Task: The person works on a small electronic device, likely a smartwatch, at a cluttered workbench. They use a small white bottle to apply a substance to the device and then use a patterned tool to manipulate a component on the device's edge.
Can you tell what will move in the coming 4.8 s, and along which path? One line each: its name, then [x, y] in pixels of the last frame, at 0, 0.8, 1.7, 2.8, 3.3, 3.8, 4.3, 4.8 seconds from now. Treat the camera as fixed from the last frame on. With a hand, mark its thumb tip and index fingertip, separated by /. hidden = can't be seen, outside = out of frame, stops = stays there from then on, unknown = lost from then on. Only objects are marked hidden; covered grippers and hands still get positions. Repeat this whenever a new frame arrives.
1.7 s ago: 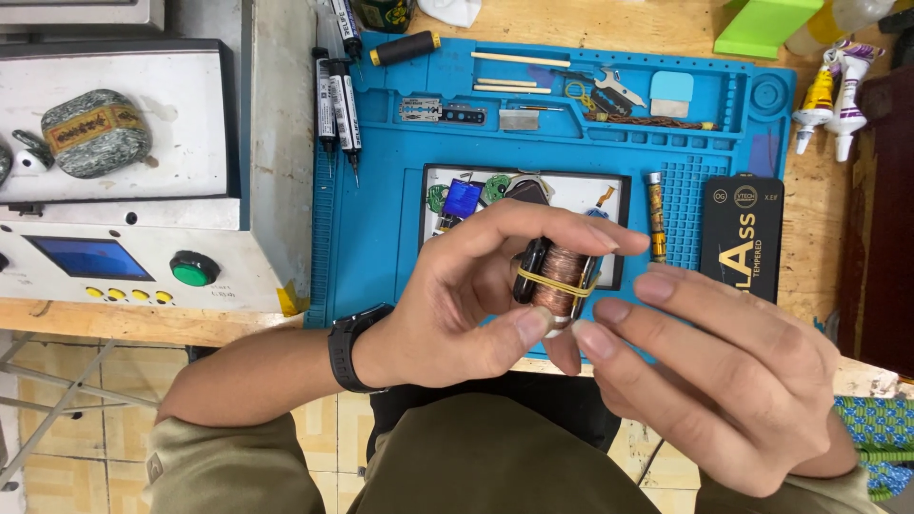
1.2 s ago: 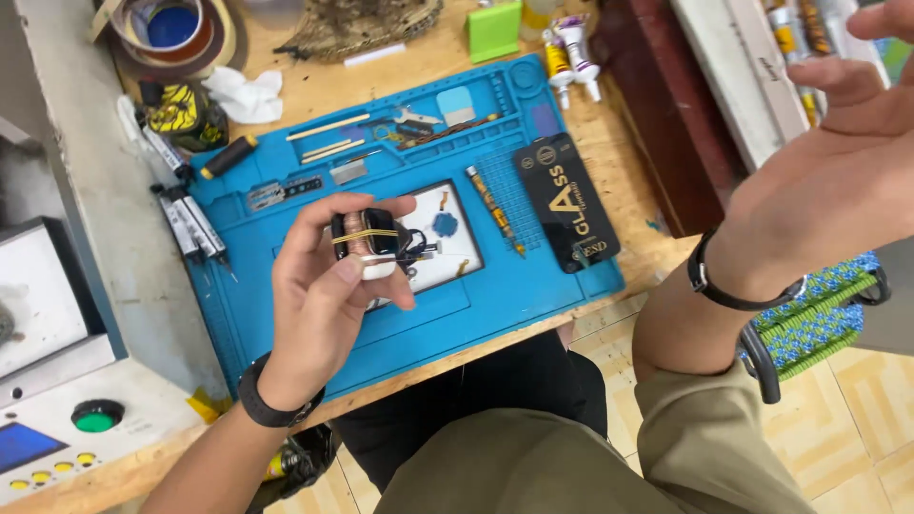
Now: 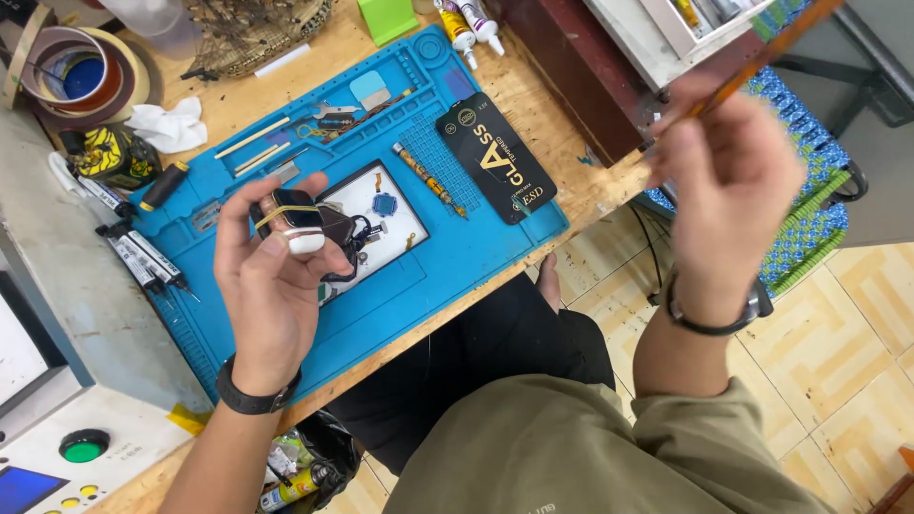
smartwatch bundle with yellow rubber band: [290, 220] [293, 231] [254, 259] [241, 254] [243, 254] [258, 260] [268, 261] [287, 267]
orange patterned blade tool with green collar: [757, 64] [561, 222] [443, 356] [404, 355] [408, 355] [428, 315] [403, 283] [390, 279]
left hand: [287, 238]/[276, 187] [294, 251]/[275, 203] [263, 285]/[257, 238] [252, 277]/[245, 238] [255, 275]/[248, 237] [269, 282]/[260, 237] [274, 285]/[276, 238] [271, 280]/[270, 240]
right hand: [681, 124]/[676, 93] [522, 200]/[524, 192] [411, 355]/[412, 323] [377, 345]/[375, 330] [383, 346]/[381, 325] [414, 295]/[416, 307] [367, 305]/[382, 279] [343, 297]/[360, 277]

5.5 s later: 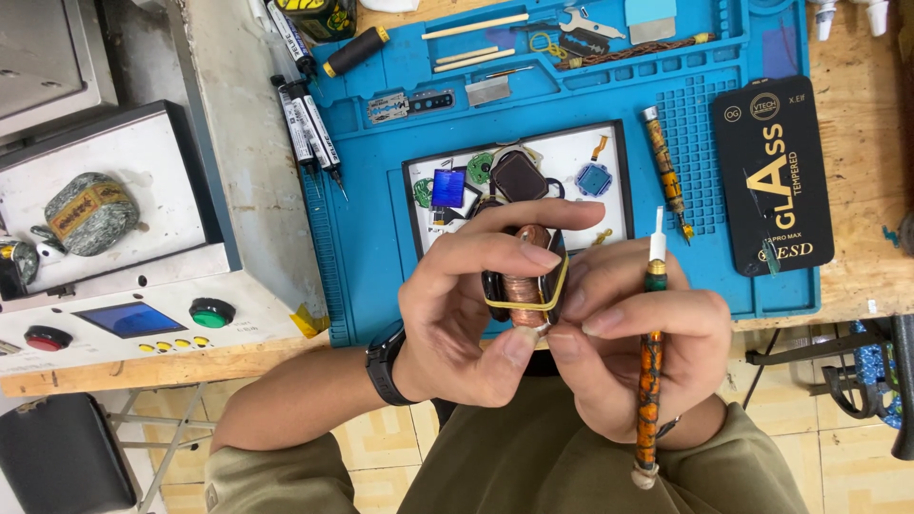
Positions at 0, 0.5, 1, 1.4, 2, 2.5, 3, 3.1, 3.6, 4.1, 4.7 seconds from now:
smartwatch bundle with yellow rubber band: [526, 280] [524, 274] [528, 276] [536, 274] [565, 278] [561, 282] [556, 276] [554, 282] [541, 279] [538, 267] [526, 262]
orange patterned blade tool with green collar: [651, 357] [653, 333] [650, 342] [653, 329] [681, 328] [690, 364] [668, 358] [669, 362] [656, 356] [650, 337] [734, 367]
left hand: [531, 322]/[537, 260] [532, 321]/[541, 253] [539, 322]/[549, 256] [539, 322]/[561, 251] [558, 335]/[584, 237] [574, 332]/[591, 261] [560, 327]/[580, 226] [563, 342]/[585, 234] [537, 313]/[564, 211] [534, 304]/[556, 203] [517, 291]/[539, 198]
right hand: [562, 332]/[612, 320] [565, 316]/[612, 288] [564, 319]/[606, 286] [572, 319]/[612, 270] [602, 323]/[641, 272] [591, 322]/[632, 288] [589, 301]/[627, 277] [584, 310]/[622, 282] [566, 313]/[605, 269] [568, 307]/[599, 254] [707, 302]/[692, 252]

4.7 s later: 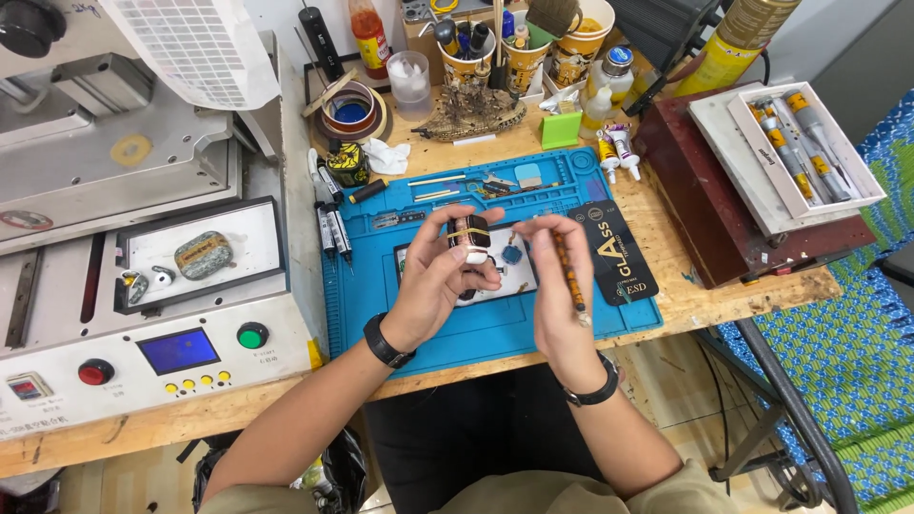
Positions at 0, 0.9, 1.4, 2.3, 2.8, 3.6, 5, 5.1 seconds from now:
smartwatch bundle with yellow rubber band: [468, 238] [471, 236] [470, 236] [470, 234] [452, 218] [440, 208] [461, 212] [462, 211]
orange patterned blade tool with green collar: [567, 268] [533, 197] [534, 195] [539, 188] [615, 166] [525, 181] [537, 199] [536, 199]
left hand: [465, 249]/[472, 210] [464, 248]/[472, 211] [464, 249]/[471, 212] [464, 248]/[472, 212] [448, 225]/[453, 193] [438, 229]/[434, 179] [451, 226]/[453, 175] [453, 226]/[454, 175]
right hand: [541, 229]/[537, 220] [503, 160]/[496, 162] [511, 157]/[499, 171] [517, 154]/[508, 169] [586, 108]/[610, 45] [498, 186]/[465, 162] [494, 236]/[481, 182] [492, 236]/[479, 184]

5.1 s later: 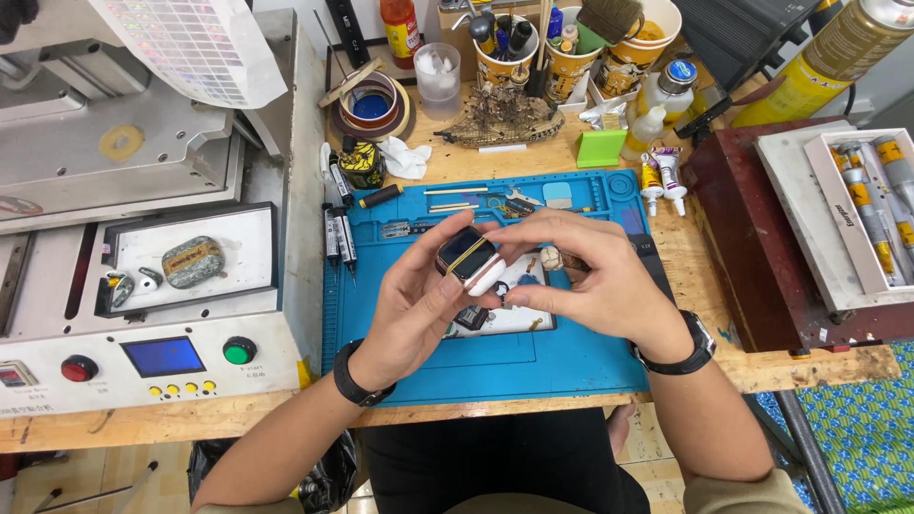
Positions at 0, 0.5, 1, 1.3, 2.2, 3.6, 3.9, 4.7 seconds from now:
smartwatch bundle with yellow rubber band: [470, 260] [473, 273] [470, 266] [470, 265] [469, 282] [467, 290] stops
orange patterned blade tool with green collar: [558, 263] [566, 275] [573, 279] [571, 282] [595, 313] [567, 324] stops
left hand: [457, 280]/[466, 213] [466, 297]/[465, 219] [457, 284]/[462, 214] [460, 282]/[465, 217] [475, 317]/[467, 244] [475, 317]/[469, 264] stops
right hand: [501, 297]/[492, 237] [499, 298]/[495, 244] [500, 295]/[496, 244] [499, 296]/[495, 245] [520, 326]/[523, 285] [495, 318]/[499, 299] stops

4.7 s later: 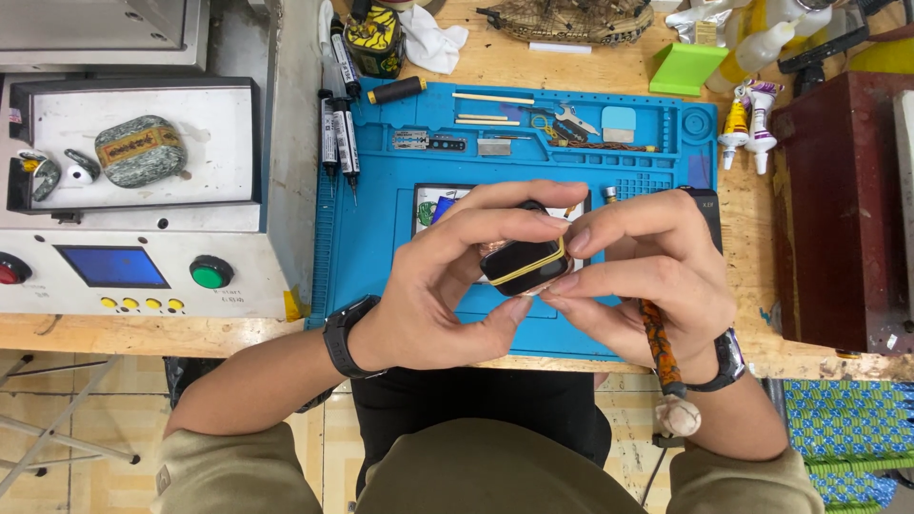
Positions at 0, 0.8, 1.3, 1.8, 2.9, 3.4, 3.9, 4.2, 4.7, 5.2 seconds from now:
smartwatch bundle with yellow rubber band: [526, 263] [531, 263] [528, 263] [530, 261] [531, 263] [527, 261] [527, 249] [527, 245] [524, 225] [517, 209]
orange patterned blade tool with green collar: [656, 334] [664, 333] [661, 324] [665, 310] [661, 310] [653, 309] [652, 303] [651, 297] [641, 278] [677, 208]
left hand: [533, 293]/[554, 229] [536, 298]/[555, 228] [535, 294]/[554, 231] [536, 293]/[557, 228] [533, 291]/[556, 229] [529, 288]/[555, 227] [533, 279]/[553, 208] [534, 277]/[552, 209] [531, 261]/[543, 181] [527, 245]/[543, 158]
right hand: [552, 297]/[564, 281] [557, 297]/[571, 282] [555, 294]/[575, 280] [555, 289]/[573, 274] [554, 286]/[576, 275] [548, 286]/[569, 274] [545, 276]/[568, 264] [544, 273]/[566, 260] [541, 248]/[564, 233] [639, 167]/[626, 167]

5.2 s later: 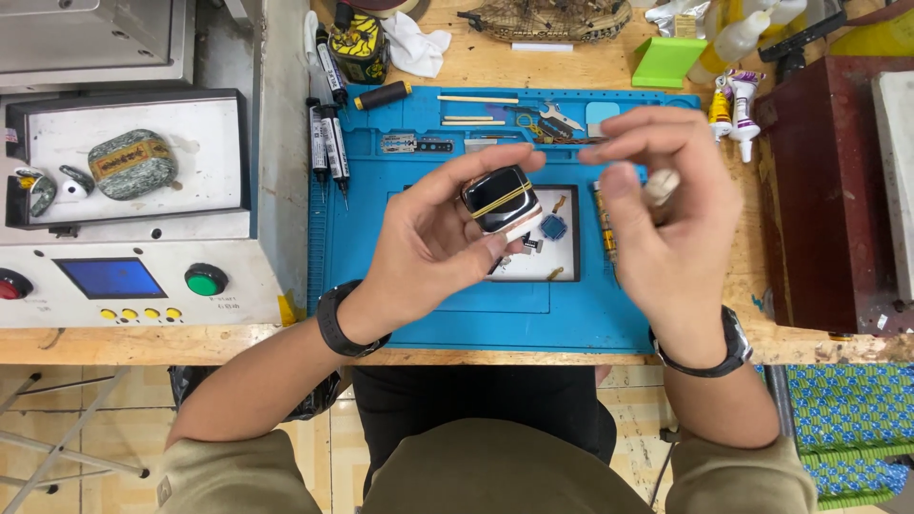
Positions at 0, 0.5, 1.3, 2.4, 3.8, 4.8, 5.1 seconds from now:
smartwatch bundle with yellow rubber band: [501, 203] [483, 173] [546, 273] outside [584, 499] [596, 496] [594, 497]
orange patterned blade tool with green collar: [656, 196] outside [756, 352] outside outside outside outside
left hand: [513, 238]/[523, 152] [489, 204]/[492, 116] [548, 310]/[562, 232] outside/[607, 482] outside/[595, 449] outside/[616, 464] outside/[616, 471]
right hand: [617, 157]/[604, 158] outside/[908, 275] [728, 302]/[712, 310] outside outside outside/[688, 499] outside/[683, 499]

